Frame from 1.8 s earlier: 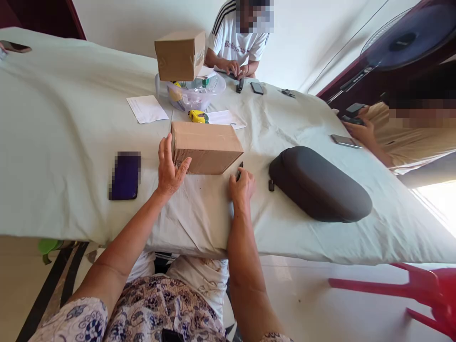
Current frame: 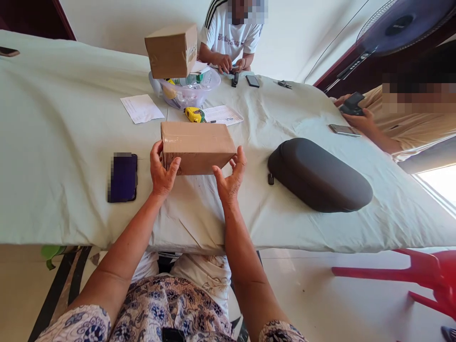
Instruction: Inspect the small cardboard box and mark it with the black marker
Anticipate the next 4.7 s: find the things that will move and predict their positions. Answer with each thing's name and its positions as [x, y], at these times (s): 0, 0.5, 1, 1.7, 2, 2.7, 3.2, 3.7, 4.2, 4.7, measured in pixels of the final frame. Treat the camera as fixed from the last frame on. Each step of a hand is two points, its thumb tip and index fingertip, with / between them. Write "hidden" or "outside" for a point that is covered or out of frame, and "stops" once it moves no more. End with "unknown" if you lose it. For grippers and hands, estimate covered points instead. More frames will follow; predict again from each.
small taped cardboard box: [197, 148] [200, 151] [196, 154] [196, 144] [195, 144] [192, 144] [183, 139] [185, 137] [185, 138] [195, 141]
left hand: [181, 161]/[162, 143] [194, 170]/[163, 156] [182, 161]/[159, 146] [196, 174]/[191, 153] [196, 172]/[191, 154] [190, 170]/[183, 154] [173, 161]/[169, 147] [171, 159]/[165, 147] [155, 155]/[155, 143] [192, 167]/[171, 154]
right hand: [212, 167]/[234, 148] [201, 167]/[229, 163] [236, 165]/[233, 163] [203, 173]/[197, 165] [214, 166]/[209, 157] [218, 161]/[214, 160] [207, 168]/[206, 164] [216, 161]/[216, 159] [190, 172]/[197, 167] [192, 170]/[209, 169]

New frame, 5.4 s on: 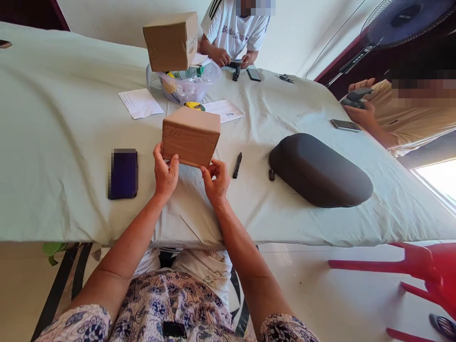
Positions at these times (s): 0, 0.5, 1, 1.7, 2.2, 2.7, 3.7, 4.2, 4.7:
small taped cardboard box: [191, 137] [202, 138] [202, 139] [209, 142] [208, 151] [216, 151] [199, 149] [192, 149] [189, 147]
left hand: [178, 155]/[163, 142] [193, 166]/[169, 141] [194, 161]/[170, 138] [181, 157]/[176, 135] [183, 165]/[175, 134] [191, 185]/[180, 137] [163, 148]/[168, 137] [185, 156]/[155, 135] [177, 151]/[153, 135]
right hand: [202, 167]/[208, 162] [192, 172]/[194, 167] [188, 174]/[192, 167] [229, 156]/[250, 145] [240, 154]/[242, 151] unknown

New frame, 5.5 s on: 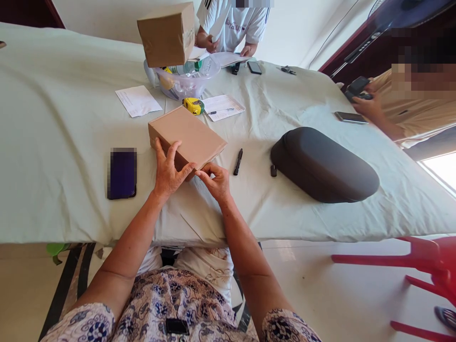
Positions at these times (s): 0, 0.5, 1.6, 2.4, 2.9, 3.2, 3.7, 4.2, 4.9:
small taped cardboard box: [187, 139] [193, 140] [200, 139] [182, 137] [176, 138] [180, 137] [184, 136] [183, 136] [182, 130]
left hand: [196, 164]/[179, 142] [193, 165]/[188, 149] [196, 166]/[191, 150] [171, 153]/[168, 145] [172, 156]/[171, 138] [178, 159]/[171, 138] [179, 158]/[172, 139] [175, 158]/[169, 138] [166, 151]/[165, 139]
right hand: [194, 171]/[200, 178] [233, 149]/[233, 152] [239, 152]/[224, 154] [186, 155]/[193, 148] [203, 152]/[199, 148] [213, 151]/[204, 145] [214, 151]/[205, 144] [204, 156]/[197, 149] [208, 155]/[206, 157]

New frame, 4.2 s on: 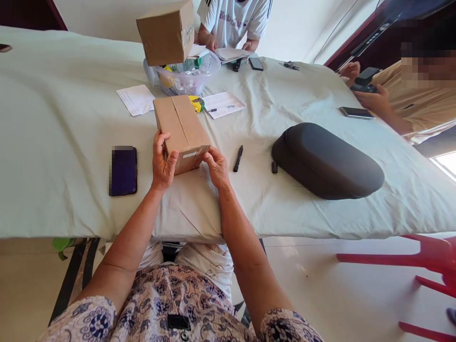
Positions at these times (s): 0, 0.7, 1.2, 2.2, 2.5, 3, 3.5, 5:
small taped cardboard box: [182, 133] [181, 127] [194, 135] [190, 135] [190, 135] [189, 134] [182, 130] [186, 133]
black marker: [238, 159] [238, 159] [238, 159] [238, 159] [238, 159] [237, 154] [236, 140] [216, 163]
left hand: [174, 154]/[168, 135] [165, 148]/[165, 137] [175, 149]/[171, 140] [179, 150]/[167, 135] [179, 151]/[167, 134] [177, 151]/[167, 135] [169, 146]/[159, 133] [175, 147]/[165, 133]
right hand: [203, 152]/[197, 146] [207, 151]/[205, 153] [209, 149]/[208, 148] [202, 152]/[208, 137] [219, 147]/[218, 136] [232, 161]/[229, 156] [233, 148]/[233, 137] [216, 161]/[213, 160]

